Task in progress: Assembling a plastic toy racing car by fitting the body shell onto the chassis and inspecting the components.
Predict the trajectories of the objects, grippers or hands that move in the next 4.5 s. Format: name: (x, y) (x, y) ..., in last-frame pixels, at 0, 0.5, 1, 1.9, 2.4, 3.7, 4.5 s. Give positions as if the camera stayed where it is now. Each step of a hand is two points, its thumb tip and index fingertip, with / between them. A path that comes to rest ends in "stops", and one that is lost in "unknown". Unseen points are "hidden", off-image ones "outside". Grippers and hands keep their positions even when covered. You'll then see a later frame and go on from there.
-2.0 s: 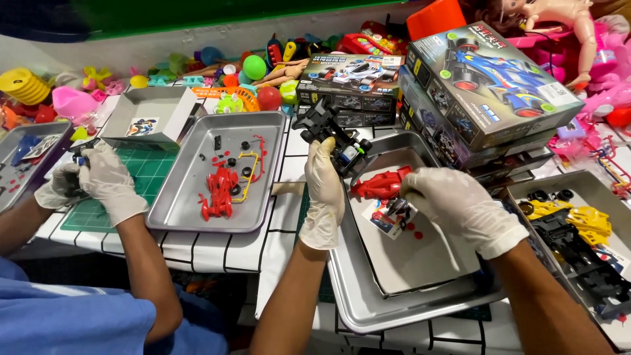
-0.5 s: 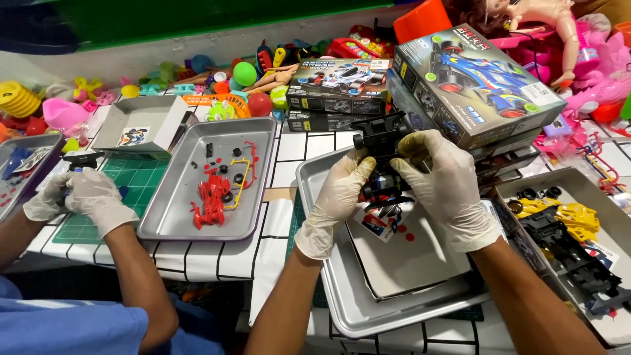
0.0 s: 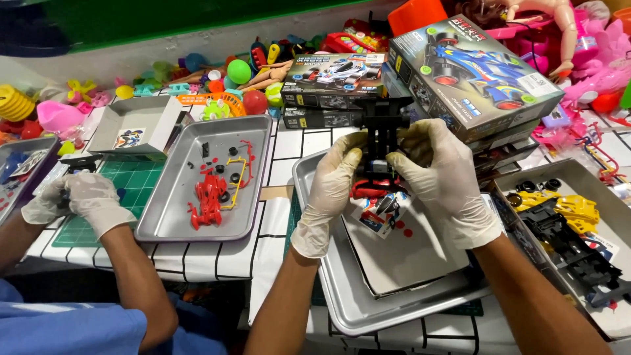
black toy car chassis: (381, 141) (364, 142) (311, 138) (349, 146) (349, 148) (352, 145) (300, 140)
red toy car body shell: (375, 189) (375, 189) (370, 181) (356, 144) (356, 146) (357, 143) (308, 137)
left hand: (362, 146)/(364, 130) (365, 148)/(356, 131) (320, 150)/(303, 135) (344, 141)/(332, 124) (364, 149)/(342, 130) (368, 147)/(357, 125) (314, 134)/(295, 127)
right hand: (391, 158)/(403, 137) (387, 154)/(405, 129) (395, 196)/(390, 177) (377, 177)/(377, 149) (369, 180)/(372, 151) (367, 183)/(370, 147) (390, 178)/(387, 168)

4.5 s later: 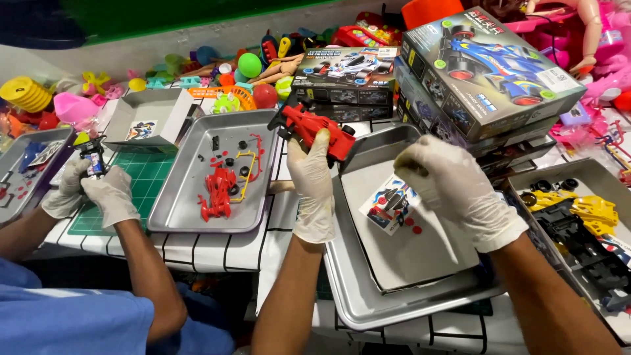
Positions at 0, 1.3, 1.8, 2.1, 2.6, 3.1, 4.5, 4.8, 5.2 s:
black toy car chassis: (310, 134) (349, 147) (350, 146) (351, 146) (353, 146) (350, 145) (347, 144) stops
red toy car body shell: (317, 131) (357, 142) (357, 141) (359, 142) (360, 142) (357, 141) (354, 139) stops
left hand: (324, 129)/(305, 121) (363, 143)/(343, 124) (365, 141)/(345, 123) (366, 141)/(343, 120) (374, 141)/(349, 117) (365, 140)/(345, 123) (362, 138)/(340, 119) (364, 141)/(341, 122) (360, 137)/(337, 120)
right hand: (400, 174)/(398, 164) (388, 161)/(390, 156) (392, 160)/(399, 149) (394, 159)/(404, 145) (398, 153)/(409, 145) (394, 153)/(402, 149) (389, 150)/(390, 149) (389, 156)/(393, 149) (392, 159)/(393, 148)

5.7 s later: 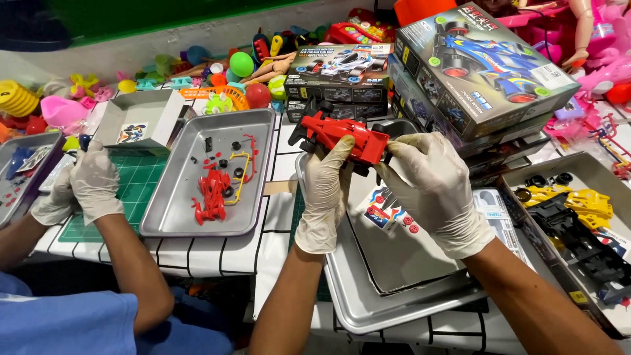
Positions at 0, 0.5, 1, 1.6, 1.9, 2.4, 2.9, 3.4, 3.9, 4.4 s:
black toy car chassis: (340, 141) (321, 135) (384, 152) (329, 134) (340, 138) (341, 137) (323, 133) (380, 165) (385, 169) (384, 171)
red toy car body shell: (347, 137) (325, 133) (382, 155) (334, 134) (342, 137) (343, 136) (329, 134) (382, 168) (386, 174) (384, 176)
left hand: (357, 137)/(335, 119) (333, 130)/(315, 120) (405, 170)/(389, 135) (341, 129)/(324, 121) (344, 131)/(335, 122) (341, 132)/(333, 124) (332, 130)/(316, 116) (395, 180)/(383, 140) (397, 188)/(391, 146) (396, 193)/(390, 146)
right hand: (383, 157)/(388, 149) (394, 155)/(395, 154) (389, 150)/(417, 103) (394, 193)/(386, 178) (387, 206)/(376, 195) (384, 204)/(381, 190) (391, 191)/(379, 176) (412, 127)/(416, 112) stops

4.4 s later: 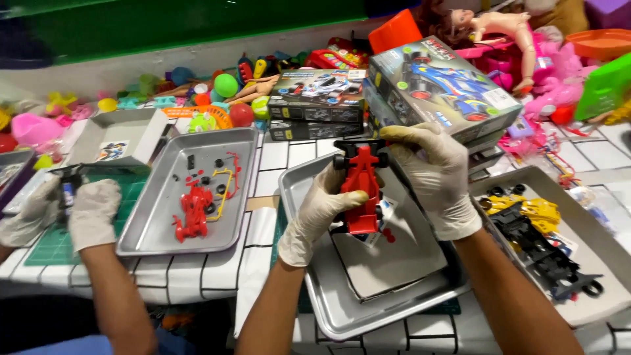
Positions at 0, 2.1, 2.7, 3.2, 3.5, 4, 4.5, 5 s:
black toy car chassis: (361, 183) (348, 182) (364, 186) (316, 160) (308, 160) (314, 162) (313, 164) (336, 174)
red toy car body shell: (361, 188) (350, 187) (365, 189) (321, 162) (313, 160) (317, 162) (318, 164) (338, 177)
small red guide roller: hidden hidden (394, 146) (317, 117) (304, 117) (312, 120) (313, 122) (351, 131)
left hand: (372, 204)/(366, 161) (329, 228)/(336, 203) (375, 200)/(364, 163) (324, 160)/(314, 140) (314, 157)/(302, 141) (317, 159)/(308, 147) (317, 158)/(313, 146) (353, 175)/(346, 152)
right hand: (383, 144)/(388, 129) (388, 147)/(384, 132) (397, 151)/(396, 145) (380, 182)/(374, 177) (367, 222)/(353, 214) (370, 213)/(365, 203) (375, 199)/(365, 186) (389, 171)/(388, 161)

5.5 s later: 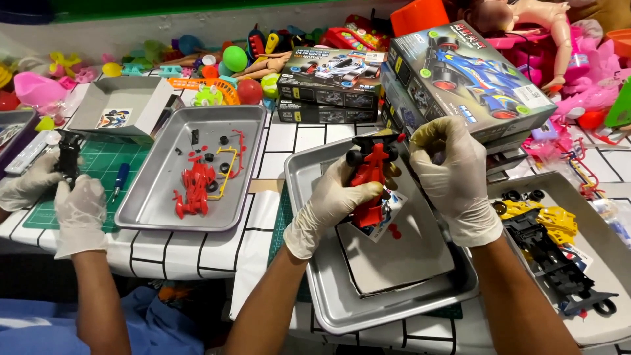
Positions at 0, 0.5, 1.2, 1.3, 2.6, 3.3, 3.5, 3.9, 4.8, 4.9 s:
left hand: (388, 194)/(380, 152) (392, 196)/(386, 154) (393, 199)/(389, 149) (397, 194)/(393, 141) (393, 194)/(392, 139) stops
right hand: (421, 148)/(422, 142) (419, 148)/(421, 143) (416, 148)/(419, 141) (416, 147)/(418, 141) (410, 140)/(415, 132) (407, 138)/(412, 124) (409, 137)/(414, 127) (407, 138)/(412, 128) (406, 136)/(413, 132) (408, 136)/(415, 132)

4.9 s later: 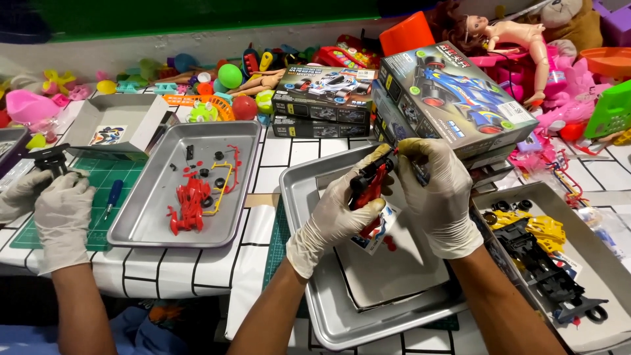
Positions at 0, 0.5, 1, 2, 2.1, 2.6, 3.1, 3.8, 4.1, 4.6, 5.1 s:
right hand: (399, 150)/(406, 146) (399, 152)/(406, 151) (402, 150)/(408, 145) (401, 150)/(405, 144) (400, 149)/(405, 143) (405, 153)/(409, 148) (398, 150)/(405, 141) (397, 154)/(409, 137) (403, 151)/(409, 136) (402, 157)/(412, 137) (405, 155)/(416, 137)

